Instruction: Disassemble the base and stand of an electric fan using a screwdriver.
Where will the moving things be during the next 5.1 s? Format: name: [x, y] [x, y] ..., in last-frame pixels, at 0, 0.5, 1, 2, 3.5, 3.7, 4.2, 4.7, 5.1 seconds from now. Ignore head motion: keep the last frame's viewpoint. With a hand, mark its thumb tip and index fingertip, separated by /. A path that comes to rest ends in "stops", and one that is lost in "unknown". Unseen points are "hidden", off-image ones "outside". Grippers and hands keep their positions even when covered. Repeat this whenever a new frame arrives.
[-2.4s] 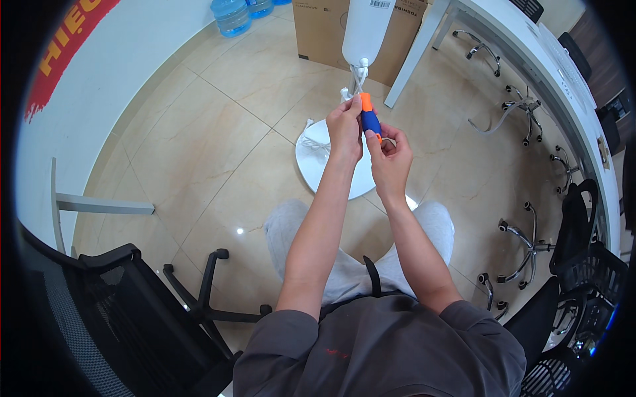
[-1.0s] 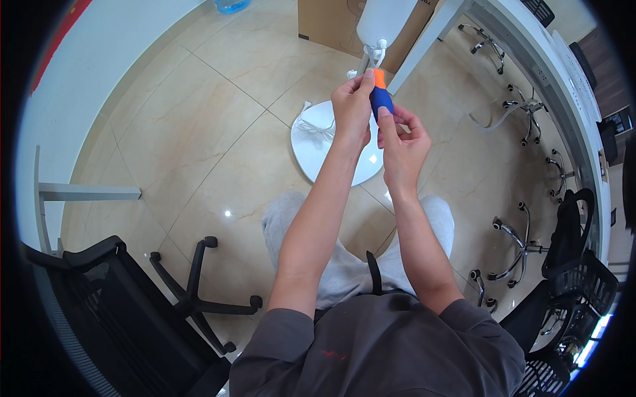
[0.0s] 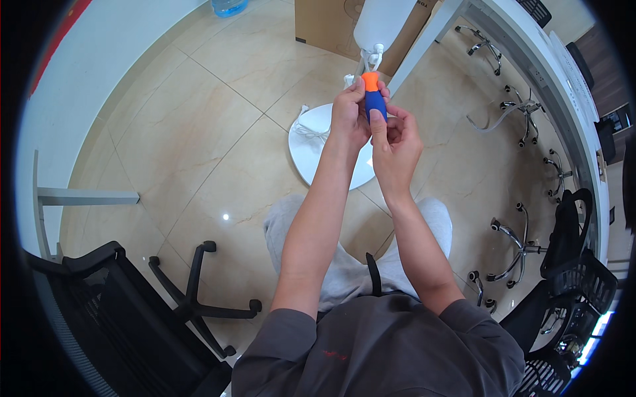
blue and orange screwdriver: [374, 96] [375, 100] [375, 102] [383, 113] [378, 111] [377, 110] [383, 107] [382, 105] [380, 98]
left hand: [357, 74]/[378, 77] [364, 75]/[377, 76] [366, 82]/[376, 81] [370, 92]/[379, 92] [363, 82]/[373, 99] [359, 78]/[373, 99] [366, 78]/[383, 89] [359, 72]/[376, 89] [359, 78]/[382, 79]
right hand: [369, 117]/[386, 108] [370, 121]/[381, 117] [377, 118]/[386, 112] [383, 133]/[393, 125] [363, 140]/[395, 122] [365, 139]/[395, 120] [370, 131]/[400, 117] [370, 123]/[398, 108] [390, 132]/[384, 111]

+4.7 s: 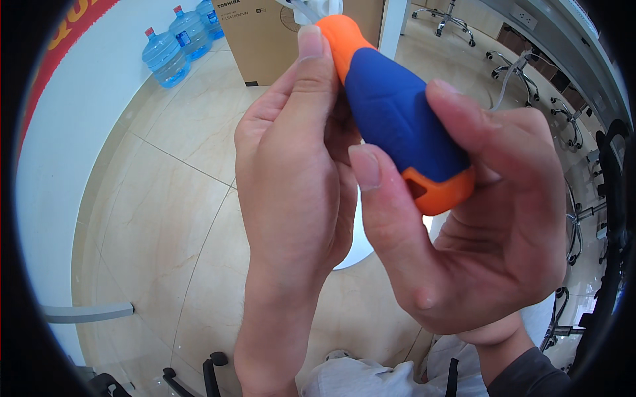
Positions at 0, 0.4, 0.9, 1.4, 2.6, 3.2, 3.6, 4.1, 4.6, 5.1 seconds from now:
blue and orange screwdriver: [387, 101] [372, 90] [370, 103] [370, 84] [387, 91] [396, 96] [420, 105] [427, 120] [513, 108] hidden
small metal screw: hidden hidden hidden hidden hidden hidden hidden hidden [287, 23] [280, 41]
left hand: [291, 41]/[355, 74] [298, 57]/[358, 54] [300, 57]/[360, 44] [301, 51]/[349, 51] [312, 66]/[339, 56] [316, 60]/[354, 54] [316, 68]/[357, 71] [322, 72]/[355, 77] [266, 22]/[288, 33] [262, 43]/[270, 49]
right hand: [373, 165]/[457, 78] [422, 166]/[401, 116] [370, 206]/[454, 110] [385, 162]/[431, 109] [375, 171]/[417, 144] [357, 174]/[414, 131] [373, 175]/[414, 147] [377, 182]/[420, 160] [380, 180]/[428, 175] [405, 225]/[446, 212]

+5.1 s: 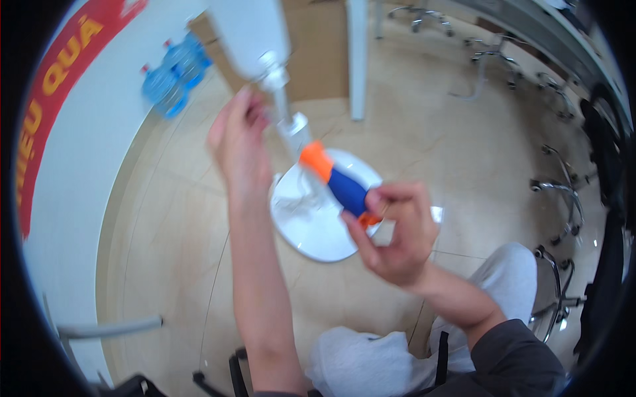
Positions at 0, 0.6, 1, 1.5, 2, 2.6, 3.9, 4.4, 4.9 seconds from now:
blue and orange screwdriver: [337, 179] [511, 126] [579, 221] hidden hidden [539, 51] [541, 3] stops
white fan motor and control column: [250, 32] [250, 32] [250, 32] [250, 32] [250, 32] [250, 32] outside outside outside
small metal screw: [250, 96] [389, 30] [459, 15] [511, 13] [515, 21] hidden hidden hidden hidden
left hand: [238, 101]/[245, 103] [315, 139]/[325, 155] [452, 148]/[448, 160] [519, 16]/[514, 15] [517, 26]/[512, 19] [486, 336]/[460, 326] outside outside [321, 215]/[323, 217]
right hand: [353, 214]/[374, 202] [518, 114]/[509, 109] [520, 217]/[520, 226] [583, 282]/[579, 296] [609, 132]/[610, 148] [521, 29]/[530, 43] [290, 96]/[305, 68] [294, 83]/[320, 55] [301, 66]/[324, 40]

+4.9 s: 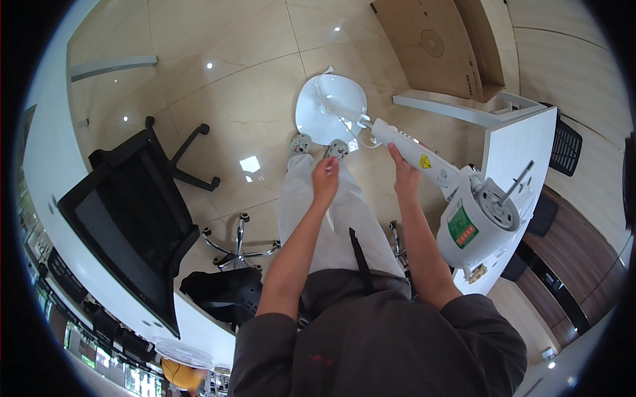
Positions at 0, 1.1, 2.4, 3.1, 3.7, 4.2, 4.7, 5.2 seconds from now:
white fan motor and control column: [427, 164] [422, 163] [422, 163] [442, 147] [422, 121] [414, 109] stops
left hand: [336, 161]/[334, 158] [371, 137]/[380, 142] [372, 132]/[383, 139] [378, 121]/[384, 126] [365, 110]/[373, 117] [370, 121]/[366, 116] [372, 121]/[360, 111] [370, 119]/[359, 113]
right hand: [391, 147]/[412, 142] [398, 149]/[417, 140] [397, 142]/[416, 132] [401, 125]/[414, 121] [389, 117]/[417, 106] [384, 115]/[417, 104] [383, 118]/[414, 106] [382, 118]/[413, 108]

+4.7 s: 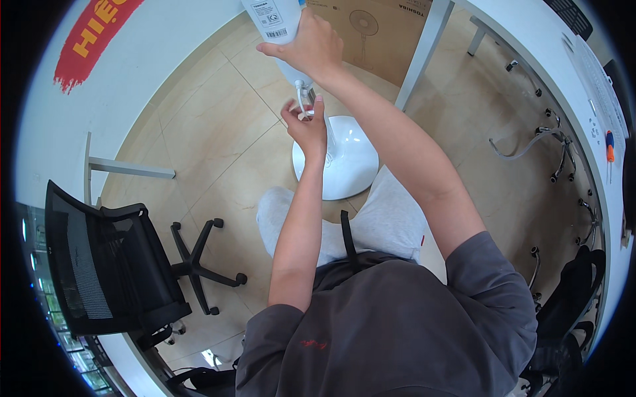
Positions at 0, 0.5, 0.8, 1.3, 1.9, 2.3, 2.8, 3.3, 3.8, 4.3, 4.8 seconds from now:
white plastic locking knob: [307, 111] [309, 109] [310, 108] [307, 107] [304, 105] [302, 106] [299, 107] [300, 108] [293, 113] [290, 118] [300, 119]
left hand: [318, 98]/[304, 102] [316, 99]/[303, 104] [317, 99]/[305, 103] [311, 91]/[308, 97] [314, 92]/[303, 97] [304, 88]/[306, 96] [309, 95]/[298, 97] [311, 101]/[300, 106] [304, 98]/[302, 114] [298, 113]/[297, 115] [289, 111]/[294, 112]

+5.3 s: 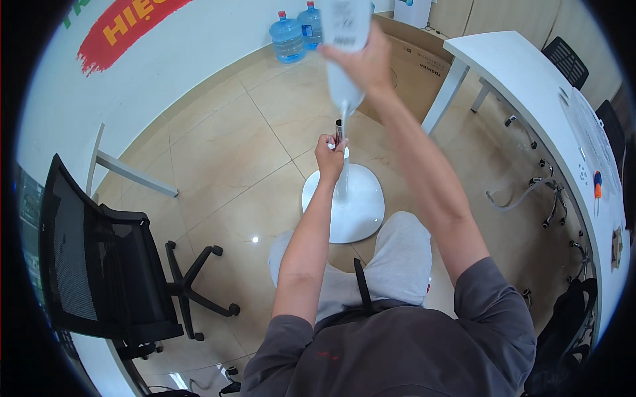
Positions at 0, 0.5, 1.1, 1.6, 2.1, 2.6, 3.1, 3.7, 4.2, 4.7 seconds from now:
white fan motor and control column: [346, 30] outside hidden [572, 43] [553, 56] [549, 80] [565, 83] [539, 93] [538, 108] [550, 90]
white plastic locking knob: [332, 146] [351, 190] [412, 195] [556, 42] [528, 70] hidden hidden hidden [524, 87] [563, 124]
left hand: [345, 139]/[334, 142] [362, 183]/[354, 188] [438, 179]/[426, 206] [577, 54]/[561, 57] [542, 77]/[531, 78] [519, 91]/[498, 64] [528, 88]/[524, 62] [522, 70]/[521, 55] [529, 91]/[525, 89] [567, 125]/[568, 122]
right hand: [322, 49]/[348, 30] outside unknown

